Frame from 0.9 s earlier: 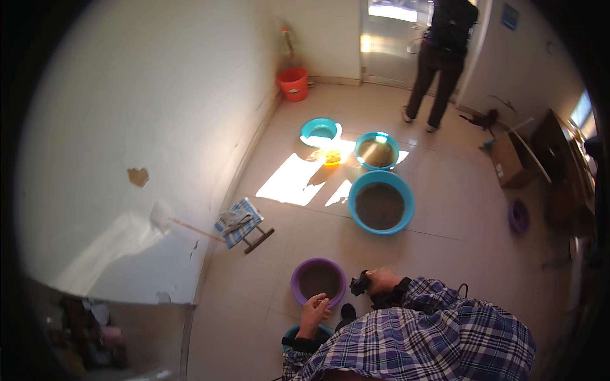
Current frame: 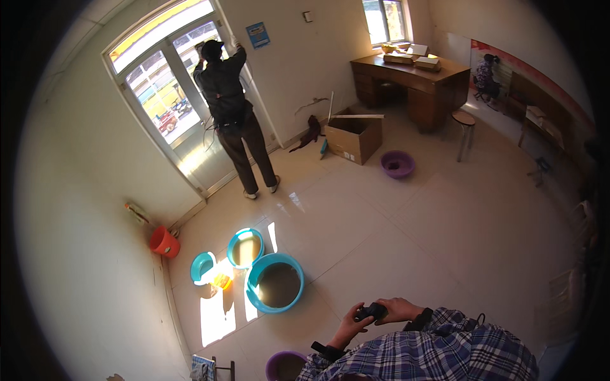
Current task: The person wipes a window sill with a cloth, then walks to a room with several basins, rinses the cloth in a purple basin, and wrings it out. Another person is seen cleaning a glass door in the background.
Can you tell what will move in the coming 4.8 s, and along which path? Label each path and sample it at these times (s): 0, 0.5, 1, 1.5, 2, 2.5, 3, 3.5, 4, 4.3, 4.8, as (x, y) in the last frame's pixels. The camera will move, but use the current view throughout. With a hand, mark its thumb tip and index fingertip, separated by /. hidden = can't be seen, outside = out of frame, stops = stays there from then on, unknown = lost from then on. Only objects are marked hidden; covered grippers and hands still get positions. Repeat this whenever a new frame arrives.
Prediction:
green and black cloth: (372, 311) (392, 258) (361, 207) (344, 240) (323, 303) outside outside outside outside outside (238, 373)
left hand: (372, 317)/(364, 303) (392, 264)/(388, 249) (356, 196)/(357, 200) (334, 231)/(333, 233) (320, 300)/(309, 296) outside outside outside outside outside (241, 377)/(234, 367)
right hand: (375, 326)/(375, 307) (393, 269)/(394, 254) (359, 214)/(358, 200) (352, 243)/(340, 234) (329, 300)/(317, 301) outside/(271, 380) outside outside outside outside (250, 378)/(235, 367)

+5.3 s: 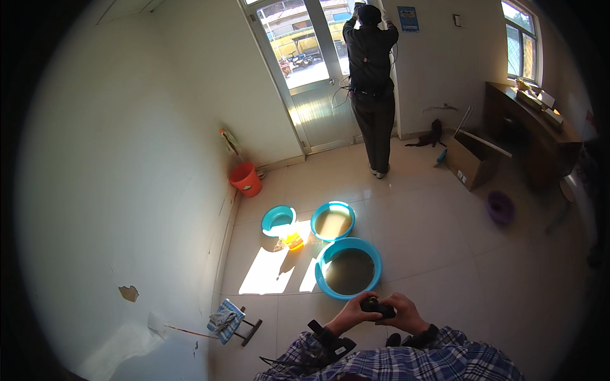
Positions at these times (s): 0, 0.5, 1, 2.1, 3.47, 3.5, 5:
green and black cloth: (377, 308) (421, 276) (463, 212) (505, 251) (539, 175) (539, 177) (557, 200)
left hand: (380, 316)/(378, 297) (419, 278)/(420, 265) (421, 226)/(425, 212) (498, 253)/(501, 240) (516, 157)/(518, 146) (518, 156)/(519, 145) (532, 168)/(532, 167)
right hand: (377, 322)/(380, 303) (424, 278)/(426, 273) (494, 210)/(476, 205) (511, 264)/(507, 258) (559, 185)/(548, 182) (561, 185)/(547, 181) (564, 196)/(562, 190)

